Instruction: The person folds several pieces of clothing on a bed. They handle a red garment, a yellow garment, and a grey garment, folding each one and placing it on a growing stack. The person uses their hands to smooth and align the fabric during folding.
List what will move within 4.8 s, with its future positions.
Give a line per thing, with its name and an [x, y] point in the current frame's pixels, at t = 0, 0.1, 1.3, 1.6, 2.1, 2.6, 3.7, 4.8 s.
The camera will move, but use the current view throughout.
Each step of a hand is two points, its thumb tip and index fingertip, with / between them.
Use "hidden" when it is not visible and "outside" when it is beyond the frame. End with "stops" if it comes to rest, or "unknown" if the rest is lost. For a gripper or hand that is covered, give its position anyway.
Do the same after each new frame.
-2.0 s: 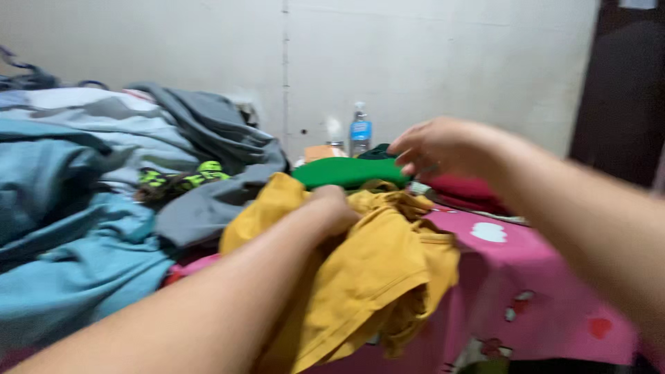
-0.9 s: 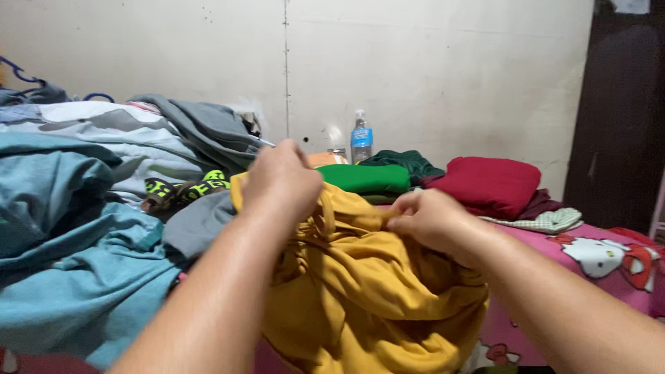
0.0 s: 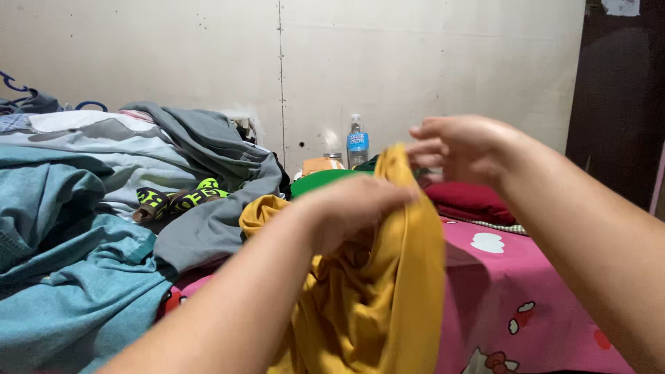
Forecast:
mustard yellow garment: [369, 286] [367, 279] [376, 239] [379, 245] [379, 250] [413, 228] [409, 207] [349, 271]
left hand: [416, 181]/[423, 204] [396, 153]/[416, 181] [357, 94]/[368, 110] [327, 147]/[346, 157] [337, 74]/[385, 96] [358, 253]/[367, 221] [250, 132]/[242, 120] [227, 203]/[262, 211]
right hand: [415, 126]/[412, 128] [416, 136]/[414, 138] [406, 162]/[395, 156] [465, 141]/[453, 139] [405, 95]/[374, 126] [548, 16]/[533, 27] [631, 52]/[600, 71] [425, 209]/[425, 209]

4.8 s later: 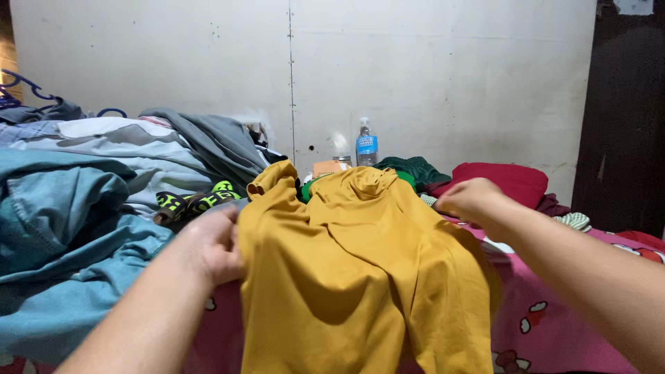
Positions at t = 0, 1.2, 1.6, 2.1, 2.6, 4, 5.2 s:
mustard yellow garment: [364, 270] [394, 193] [451, 241] [500, 270] [432, 235] [377, 262] [405, 280]
left hand: [244, 203]/[278, 211] [243, 75]/[261, 86] [262, 100]/[288, 106] [342, 262]/[310, 247] [299, 155]/[288, 184] [367, 130]/[368, 95] [404, 172]/[396, 192]
right hand: [440, 208]/[440, 208] [610, 83]/[591, 85] [618, 81]/[599, 84] [580, 118]/[562, 122] [606, 110]/[587, 117] [403, 147]/[384, 180] [401, 159]/[385, 160]

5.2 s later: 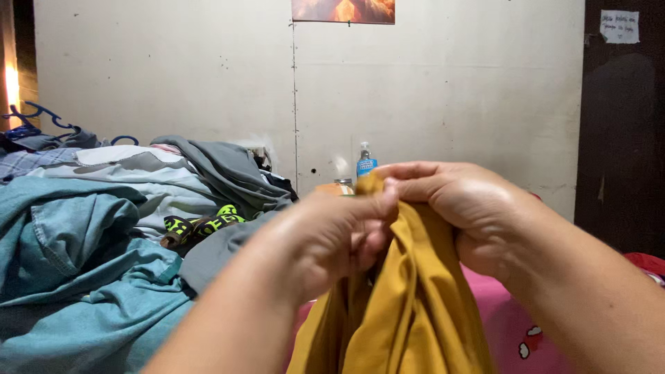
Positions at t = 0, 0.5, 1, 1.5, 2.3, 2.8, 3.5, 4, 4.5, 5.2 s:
mustard yellow garment: [400, 296] [395, 256] [383, 225] [373, 192] [399, 234] [414, 256] [421, 270] [437, 253] [438, 230] [473, 210]
left hand: [396, 192]/[389, 210] [200, 150]/[214, 160] [224, 89]/[220, 85] [194, 66]/[190, 53] [212, 106]/[210, 109] [235, 140]/[237, 136] [394, 126]/[398, 137] [406, 100]/[421, 113] [401, 155]/[386, 146] [334, 115]/[333, 122]
right hand: [394, 178]/[379, 179] [563, 120]/[555, 111] [561, 103]/[553, 94] [567, 77]/[560, 65] [601, 110]/[589, 114] [595, 161]/[577, 169] [436, 134]/[425, 151] [418, 100]/[414, 123] [442, 83]/[433, 94] [535, 62]/[523, 74]

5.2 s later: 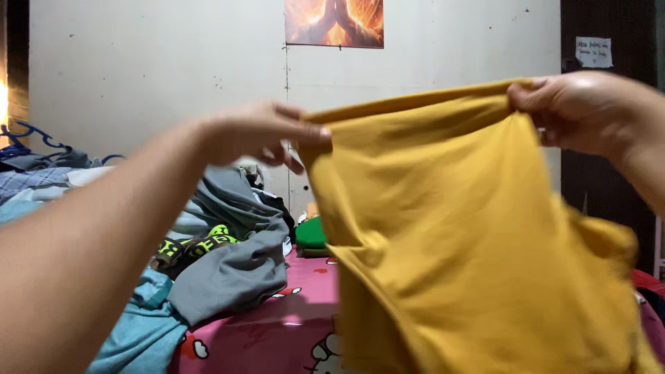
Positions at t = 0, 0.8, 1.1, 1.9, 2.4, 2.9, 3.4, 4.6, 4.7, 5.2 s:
mustard yellow garment: [457, 234] [378, 231] [382, 286] [392, 304] [395, 308] [389, 309] [367, 304] [351, 307] [371, 313] [377, 307]
left hand: [323, 143]/[322, 148] [314, 250]/[317, 232] [319, 263]/[323, 260] [386, 267]/[376, 255] [384, 259]/[374, 247] [384, 228]/[397, 221] [409, 205]/[394, 202] [357, 216]/[368, 208] [378, 233]/[381, 222] [379, 259]/[385, 231]
right hand: [510, 95]/[500, 105] [460, 224]/[450, 224] [469, 290]/[463, 290] [427, 242]/[442, 248] [398, 250]/[408, 251] [428, 236]/[436, 238] [427, 236]/[431, 240] [363, 269]/[362, 260] [388, 257]/[388, 257] [424, 237]/[426, 249]

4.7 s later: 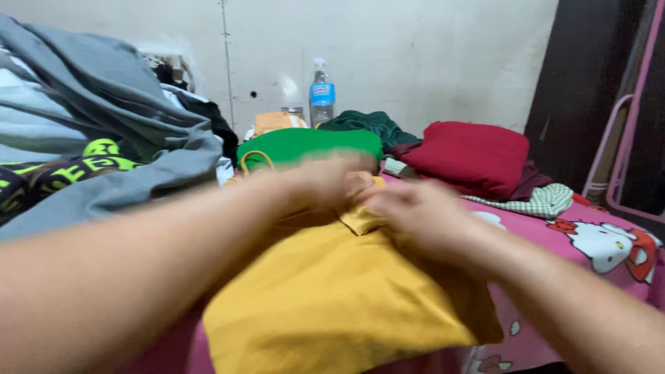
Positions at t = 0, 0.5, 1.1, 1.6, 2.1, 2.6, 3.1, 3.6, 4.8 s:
mustard yellow garment: [348, 280] [353, 270] [342, 274] [349, 275] [347, 277] [345, 266] [337, 208] [365, 271] [342, 222]
left hand: [362, 178]/[364, 163] [362, 212]/[370, 175] [339, 214]/[345, 213] [346, 215]/[363, 186] [232, 253]/[268, 243] [237, 222]/[257, 225] [266, 207]/[275, 212] [239, 311]/[285, 282] [339, 209]/[311, 176]
right hand: [378, 211]/[375, 211] [419, 186]/[419, 200] [332, 210]/[323, 190] [357, 205]/[336, 197] [427, 246]/[377, 224] [398, 210]/[380, 210] [388, 182]/[379, 197] [447, 258]/[423, 243] [341, 193]/[344, 179]

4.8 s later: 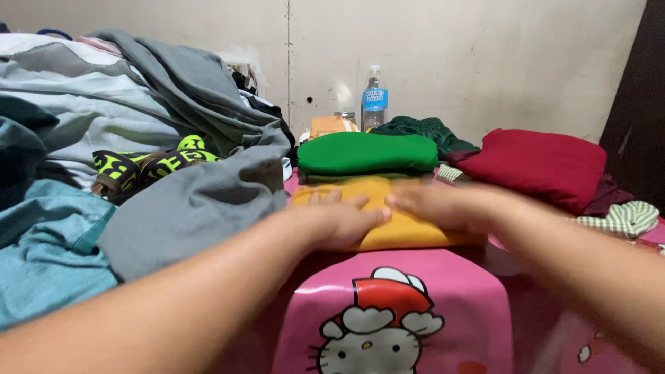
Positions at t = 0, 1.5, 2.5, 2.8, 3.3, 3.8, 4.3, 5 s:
mustard yellow garment: [390, 220] [385, 153] [354, 111] [340, 69] [335, 111] [328, 125] [324, 106] [324, 106]
grey garment: [229, 151] [229, 151] [229, 151] [229, 151] [229, 151] [229, 151] [256, 97] [235, 113]
left hand: [389, 206]/[360, 175] [361, 180]/[321, 177] [336, 84]/[355, 97] [320, 45]/[334, 55] [318, 117]/[325, 124] [320, 138]/[314, 139] [255, 96]/[253, 86] [212, 192]/[204, 130]
right hand: [389, 192]/[391, 179] [413, 119]/[401, 141] [384, 91]/[373, 88] [360, 63]/[356, 47] [349, 127]/[347, 117] [336, 151]/[333, 138] [308, 112]/[305, 111] [320, 114]/[302, 123]

